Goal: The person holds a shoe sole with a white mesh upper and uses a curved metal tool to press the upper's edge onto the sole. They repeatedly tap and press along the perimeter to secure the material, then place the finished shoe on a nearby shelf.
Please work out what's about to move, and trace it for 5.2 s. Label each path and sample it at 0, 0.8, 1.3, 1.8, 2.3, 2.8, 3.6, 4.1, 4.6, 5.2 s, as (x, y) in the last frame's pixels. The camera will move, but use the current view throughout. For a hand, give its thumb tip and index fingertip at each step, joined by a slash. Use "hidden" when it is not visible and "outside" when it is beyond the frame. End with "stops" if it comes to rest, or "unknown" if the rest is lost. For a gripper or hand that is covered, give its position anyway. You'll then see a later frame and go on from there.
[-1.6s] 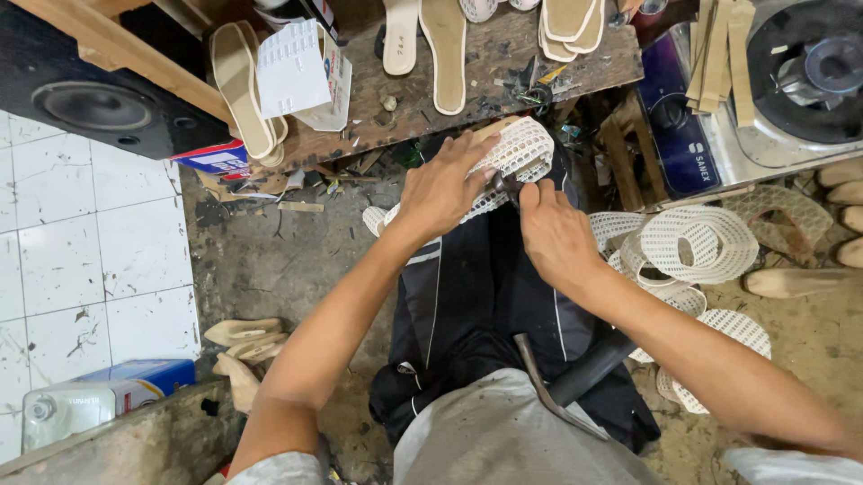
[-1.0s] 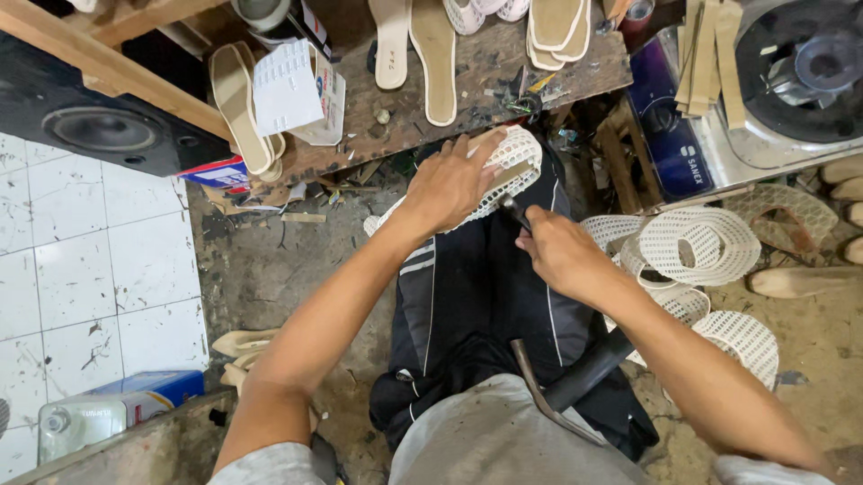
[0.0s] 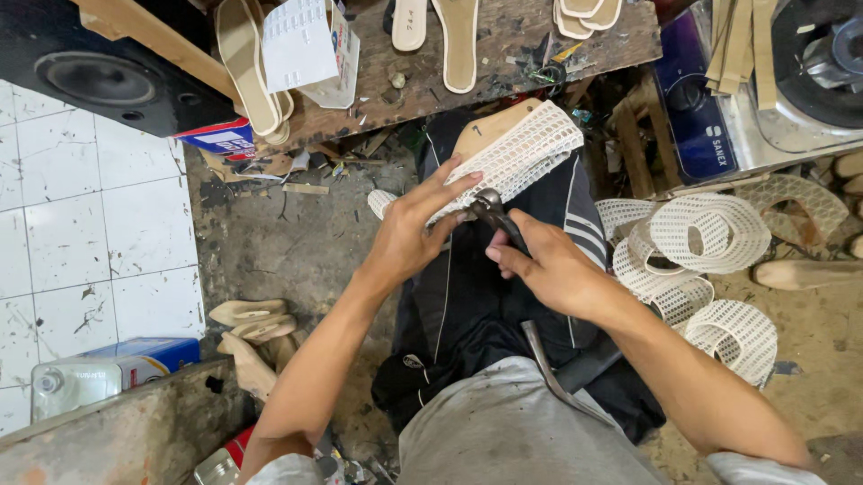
white mesh shoe on wooden last: (506, 156) (493, 158) (495, 163) (499, 160) (504, 150) (509, 148) (517, 144) (519, 136) (523, 126) (528, 124)
dark metal lasting pincers: (507, 229) (475, 226) (480, 225) (487, 221) (496, 211) (505, 207) (511, 187) (528, 173) (540, 163) (541, 155)
left hand: (455, 222)/(476, 175) (437, 221)/(462, 171) (435, 213)/(457, 171) (451, 203)/(464, 166) (463, 190)/(477, 151) (472, 191)/(486, 148) (493, 169)/(510, 123) (503, 158)/(519, 109) (512, 149)/(529, 94) (520, 134)/(537, 82)
right hand: (491, 252)/(497, 249) (492, 253)/(491, 244) (491, 253)/(497, 244) (501, 249)/(506, 236) (502, 236)/(514, 222) (514, 225)/(525, 217) (542, 212)/(541, 199) (546, 198)/(552, 185) (563, 182)/(567, 169) (559, 180)/(566, 166)

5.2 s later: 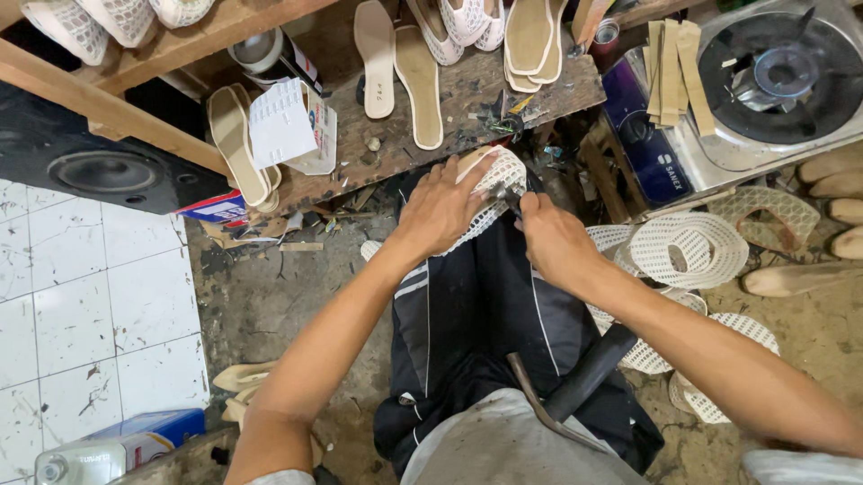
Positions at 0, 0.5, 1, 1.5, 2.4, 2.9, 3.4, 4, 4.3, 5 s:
white mesh shoe on wooden last: (488, 183) (486, 189) (461, 211) (468, 215) (451, 232) (445, 234) (443, 238) (442, 230) stops
dark metal lasting pincers: (512, 202) (464, 350) (475, 368) stops
curved metal hammer with black handle: (564, 399) (564, 399) (567, 407) (652, 252) (522, 232) (496, 247) (464, 247) (429, 266) (432, 273) (484, 240)
left hand: (482, 193)/(490, 147) (490, 181)/(494, 139) (440, 261)/(430, 198) (435, 248)/(436, 202) (421, 260)/(417, 215) (418, 263)/(411, 220) (420, 267)/(410, 232) stops
right hand: (525, 228)/(529, 216) (484, 361)/(472, 328) (596, 408)/(561, 370) (603, 292)/(615, 260) (495, 259)/(499, 243) (479, 273)/(490, 261) (442, 286)/(445, 259) (427, 293)/(437, 269) (435, 297)/(447, 276) (475, 261)/(483, 239)

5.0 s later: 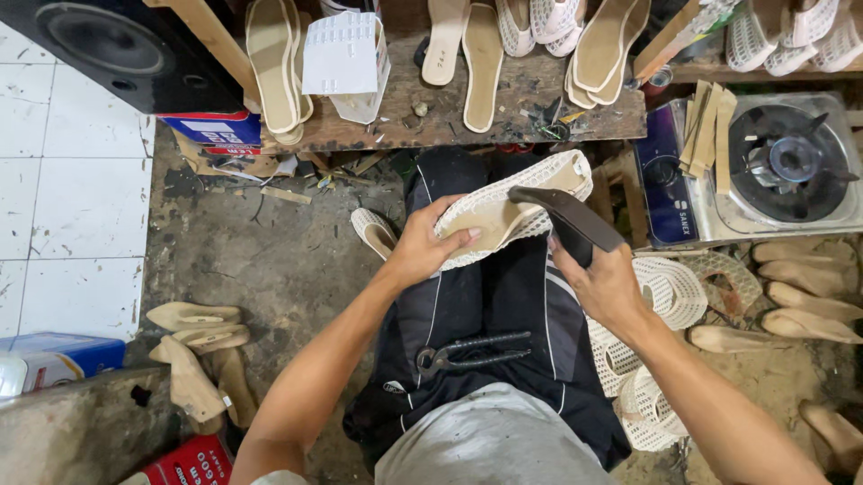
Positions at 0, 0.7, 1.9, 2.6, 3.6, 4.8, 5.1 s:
white mesh shoe on wooden last: (507, 207) (511, 207) (557, 166) (552, 179) (544, 186) (548, 199) (548, 196)
dark metal lasting pincers: (472, 354) (472, 354) (469, 342) (549, 265) (514, 252) (516, 238) (519, 236)
curved metal hammer with black handle: (572, 224) (618, 207) (562, 419) stops
left hand: (475, 235)/(474, 203) (475, 229)/(472, 197) (508, 178)/(495, 141) (515, 207)/(527, 170) (493, 226)/(515, 188) (505, 223)/(519, 186) (514, 220)/(524, 177)
right hand: (555, 242)/(566, 223) (589, 210)/(600, 190) (503, 346)/(505, 319) (554, 260)/(550, 257) (517, 267)/(526, 261) (532, 278)/(539, 261) (543, 266)/(546, 255)

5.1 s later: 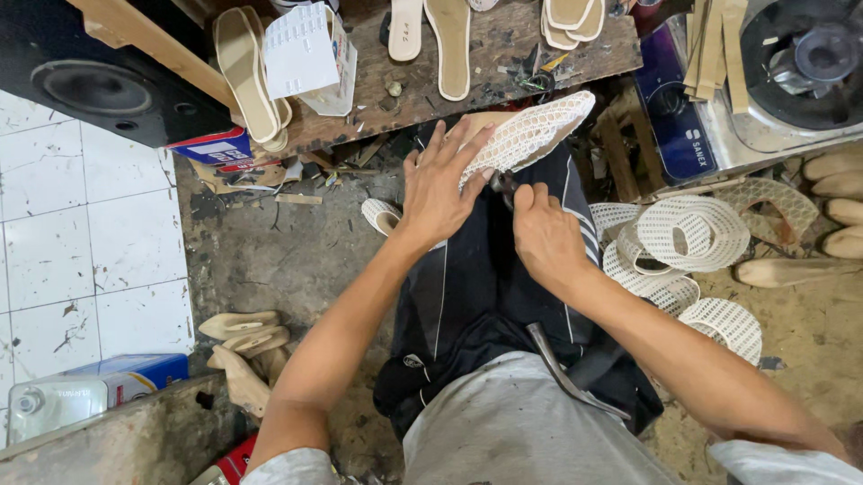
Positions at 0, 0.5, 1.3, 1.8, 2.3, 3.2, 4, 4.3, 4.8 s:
white mesh shoe on wooden last: (515, 143) (513, 139) (515, 127) (517, 117) (518, 113) (532, 114) (522, 125) (513, 127) (503, 116)
dark metal lasting pincers: (508, 191) (515, 182) (539, 163) (544, 155) (554, 150) (505, 319) stops
curved metal hammer with black handle: (580, 377) (580, 377) (580, 377) (580, 377) (580, 377) (596, 364) (663, 144) (608, 162) (553, 155)
left hand: (485, 175)/(486, 128) (488, 172)/(488, 119) (503, 158)/(510, 101) (515, 142)/(517, 90) (528, 122)/(528, 77) (544, 148)/(542, 69) (519, 144)/(527, 105) (512, 145)/(517, 106) (461, 132)/(444, 96)
right hand: (528, 217)/(527, 205) (535, 210)/(537, 198) (560, 189)/(562, 180) (573, 178)/(573, 161) (574, 166)/(578, 151) (646, 362)/(613, 328) (639, 122)/(625, 132) (585, 143)/(584, 152) (534, 162)/(538, 144)

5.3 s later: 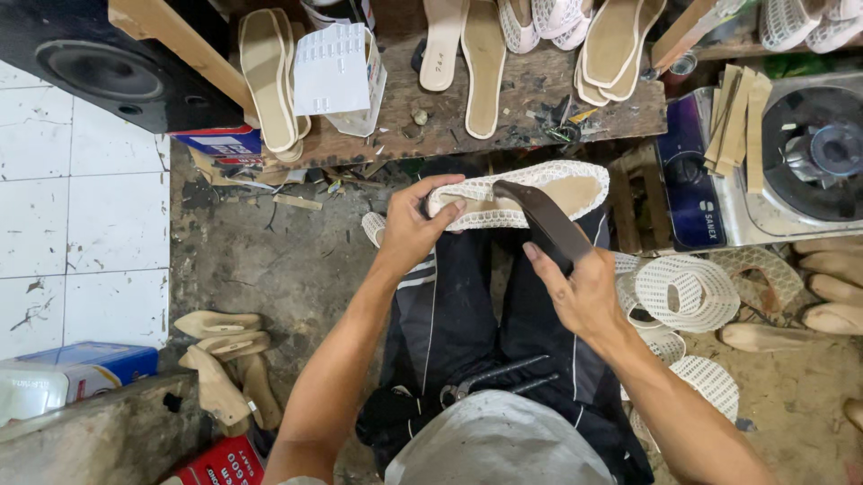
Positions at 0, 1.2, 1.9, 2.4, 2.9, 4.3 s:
white mesh shoe on wooden last: (518, 197) (519, 201) (544, 222) (546, 225) (515, 241) (523, 197)
dark metal lasting pincers: (496, 381) (496, 381) (496, 381) (496, 381) (496, 381) (569, 227)
curved metal hammer with black handle: (547, 226) (588, 224) (573, 407) stops
left hand: (461, 207)/(463, 180) (463, 211)/(461, 183) (481, 255)/(482, 201) (487, 198)/(497, 189) (519, 223)/(474, 131) (529, 229)/(531, 146)
right hand: (528, 254)/(537, 241) (564, 247)/(567, 264) (636, 307)/(671, 273) (577, 260)/(608, 200) (537, 367)/(528, 275) (567, 279)/(568, 269)

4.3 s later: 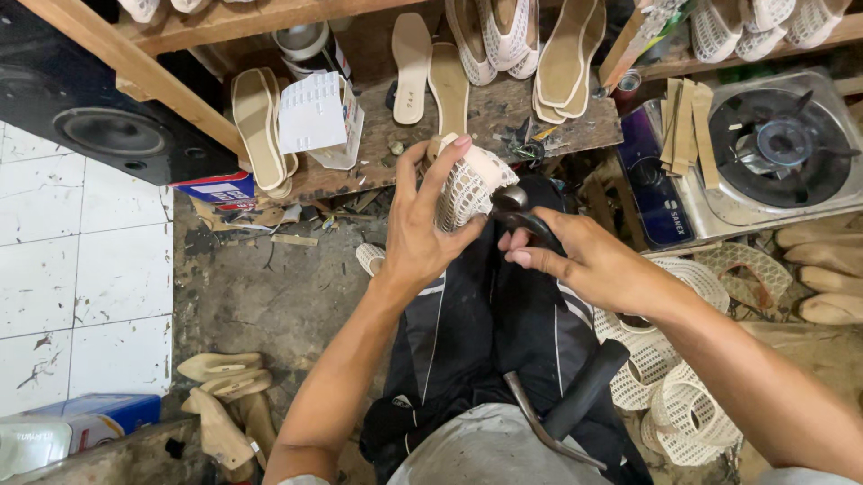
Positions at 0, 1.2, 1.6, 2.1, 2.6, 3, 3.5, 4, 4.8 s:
white mesh shoe on wooden last: (467, 186) (371, 162) (429, 185) (497, 202) (485, 190) (473, 185) (489, 204) (496, 211) (507, 218)
dark metal lasting pincers: (531, 224) (505, 154) (503, 108) (523, 117) stops
left hand: (480, 217)/(463, 138) (374, 156)/(306, 93) (375, 173)/(352, 148) (438, 213)/(445, 192) (427, 206)/(432, 185) (416, 206)/(419, 184) (423, 218)/(428, 192) (461, 213)/(449, 188) (492, 244)/(468, 181)
right hand: (516, 256)/(518, 249) (487, 162)/(502, 172) (479, 93)/(481, 78) (463, 216)/(462, 189) (439, 189)/(429, 172) (426, 190)/(423, 174) (442, 210)/(435, 185) (483, 220)/(467, 182) (508, 250)/(505, 191)

